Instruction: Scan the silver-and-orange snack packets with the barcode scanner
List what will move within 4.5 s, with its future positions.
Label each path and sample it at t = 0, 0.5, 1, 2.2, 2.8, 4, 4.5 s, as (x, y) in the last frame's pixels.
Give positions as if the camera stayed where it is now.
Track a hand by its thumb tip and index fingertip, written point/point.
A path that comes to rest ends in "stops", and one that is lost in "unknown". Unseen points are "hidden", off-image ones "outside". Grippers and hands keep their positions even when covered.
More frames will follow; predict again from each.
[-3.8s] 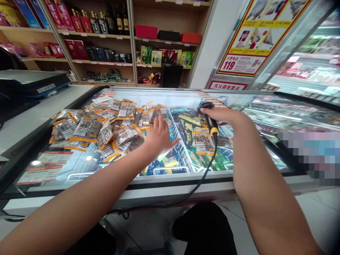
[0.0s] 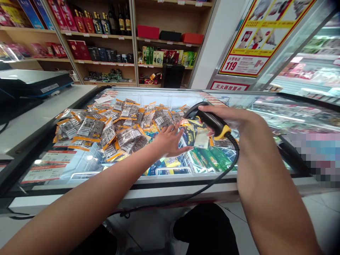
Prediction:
black and yellow barcode scanner: (207, 118) (207, 114) (198, 114) (212, 118) (207, 136) (212, 137) (210, 138)
silver-and-orange snack packet: (162, 120) (162, 120) (160, 117) (176, 118) (178, 119) hidden hidden
left hand: (194, 149)/(183, 129) (194, 149)/(183, 128) (186, 139)/(172, 127) (188, 143)/(187, 128) (184, 142)/(195, 139) (180, 143)/(184, 133) (67, 115)/(65, 105)
right hand: (196, 108)/(198, 116) (198, 104)/(199, 114) (191, 105)/(189, 114) (204, 106)/(204, 118) (203, 121)/(197, 135) (198, 131)/(207, 137) (172, 119)/(187, 104)

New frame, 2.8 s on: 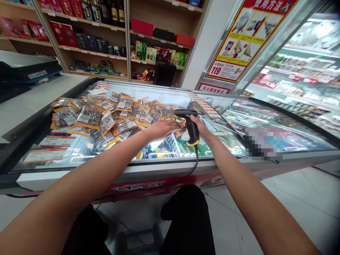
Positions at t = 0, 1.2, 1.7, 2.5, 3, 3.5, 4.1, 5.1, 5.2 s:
black and yellow barcode scanner: (190, 125) (195, 128) (194, 129) (191, 129) (191, 129) (191, 129) (191, 129) (126, 122) (108, 125)
heap of silver-and-orange snack packets: (107, 119) (107, 119) (107, 119) (105, 127) (106, 127) (95, 113) stops
left hand: (173, 132)/(182, 129) (169, 132)/(173, 124) (67, 102)/(63, 94) (66, 108)/(66, 107) (60, 119)/(66, 110) (52, 139)/(11, 84) outside/(1, 155) (126, 124)/(125, 124) (110, 117)/(110, 121)
right hand: (188, 114)/(183, 126) (184, 123)/(192, 129) (164, 112)/(176, 100) (121, 108)/(129, 104) (134, 127)/(132, 119) (133, 125)/(149, 78) (176, 97)/(162, 134) (114, 152)/(123, 122) (115, 151)/(116, 124)

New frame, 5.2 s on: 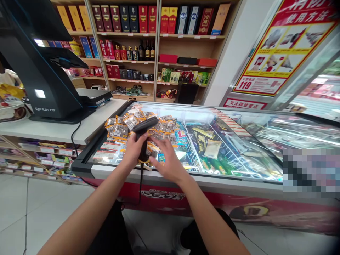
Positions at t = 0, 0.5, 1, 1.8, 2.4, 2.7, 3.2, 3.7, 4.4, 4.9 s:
black and yellow barcode scanner: (143, 137) (148, 115) (160, 140) (158, 135) (155, 130) (156, 132) (156, 138) (157, 137) (154, 130) (156, 133)
silver-and-orange snack packet: hidden (172, 138) (185, 116) (187, 122) (194, 129) stops
silver-and-orange snack packet: hidden hidden hidden hidden (168, 131) (169, 131) (180, 124) (183, 124) (195, 127) (195, 127)
left hand: (148, 132)/(146, 135) (147, 106)/(156, 110) (164, 135)/(166, 137) (162, 129)/(164, 133) (158, 121)/(159, 129) (161, 124)/(161, 130) (162, 132)/(159, 137) (162, 131)/(159, 137) (159, 122)/(158, 128) (161, 126)/(160, 132)
right hand: (150, 156)/(151, 137) (169, 141)/(173, 132) (186, 116)/(184, 115) (185, 120)/(188, 121) (167, 130)/(171, 126) (168, 131)/(173, 125) (179, 123)/(182, 121) (183, 121)/(185, 119) (172, 132)/(179, 124) unknown

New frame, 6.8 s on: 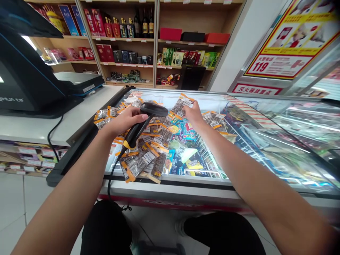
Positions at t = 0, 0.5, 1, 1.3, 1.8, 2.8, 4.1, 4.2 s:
black and yellow barcode scanner: (141, 122) (142, 127) (141, 124) (138, 121) (139, 122) (140, 121) (147, 128) (147, 128)
silver-and-orange snack packet: (182, 107) (180, 109) (182, 109) (205, 120) (207, 119) hidden hidden hidden
silver-and-orange snack packet: hidden hidden hidden hidden (166, 130) (192, 124) hidden hidden
silver-and-orange snack packet: hidden hidden hidden hidden hidden (156, 128) (175, 111) (175, 111)
left hand: (147, 117)/(145, 120) (148, 124)/(148, 126) (146, 120)/(145, 123) (142, 113)/(145, 115) (143, 118)/(146, 122) (144, 114)/(145, 118) (156, 124)/(151, 127) (154, 123)/(150, 126)
right hand: (182, 107)/(185, 102) (178, 107)/(184, 105) (184, 105)/(187, 103) (200, 107)/(205, 106) (164, 138)/(166, 129) (186, 112)/(195, 106) (169, 124)/(169, 99) (169, 123)/(171, 100)

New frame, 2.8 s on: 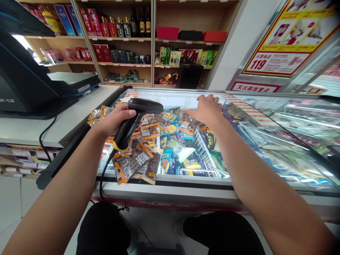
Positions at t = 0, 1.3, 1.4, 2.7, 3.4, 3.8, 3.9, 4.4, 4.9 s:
black and yellow barcode scanner: (133, 120) (141, 127) (141, 127) (135, 113) (135, 115) (136, 119) (137, 118) (138, 119) (135, 116)
silver-and-orange snack packet: (150, 127) (169, 110) (169, 110) hidden hidden hidden hidden hidden hidden
silver-and-orange snack packet: hidden hidden hidden (163, 106) (183, 118) (183, 118) (183, 118) hidden hidden
silver-and-orange snack packet: hidden hidden hidden (146, 130) (146, 130) (149, 125) (150, 123) (168, 111) (182, 112)
left hand: (137, 113)/(139, 117) (149, 123)/(145, 127) (148, 122)/(144, 125) (139, 105)/(140, 113) (139, 108)/(139, 116) (141, 111)/(140, 118) (141, 111)/(140, 118) (143, 110)/(142, 118) (140, 108)/(140, 116)
right hand: (182, 111)/(192, 105) (164, 123)/(165, 98) (165, 122)/(166, 98) (159, 114)/(165, 113) (185, 105)/(190, 102) (143, 133)/(154, 120) (147, 132)/(155, 122) (161, 115)/(165, 111) (177, 113)/(182, 105)

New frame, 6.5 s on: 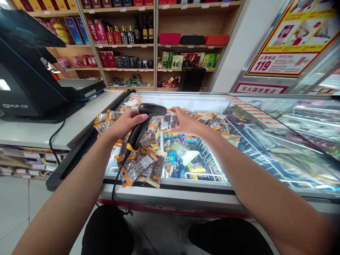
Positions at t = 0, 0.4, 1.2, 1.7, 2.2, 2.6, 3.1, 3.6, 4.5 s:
black and yellow barcode scanner: (142, 123) (140, 121) (140, 122) (141, 122) (140, 123) (141, 124) (141, 124) (140, 121) (138, 116)
silver-and-orange snack packet: (169, 121) (189, 119) hidden hidden hidden hidden hidden hidden hidden
silver-and-orange snack packet: hidden hidden (164, 123) (171, 123) (181, 121) (206, 124) hidden hidden hidden
silver-and-orange snack packet: hidden (168, 111) (168, 111) (168, 111) (168, 111) (168, 111) (164, 115) (174, 109) (185, 112)
right hand: (172, 130)/(170, 111) (190, 121)/(190, 113) (168, 120)/(171, 119) (175, 121)/(178, 118) (171, 122)/(177, 114) (192, 116)/(199, 114) (175, 122)/(177, 115) (183, 106)/(180, 109) (184, 111)/(191, 103)

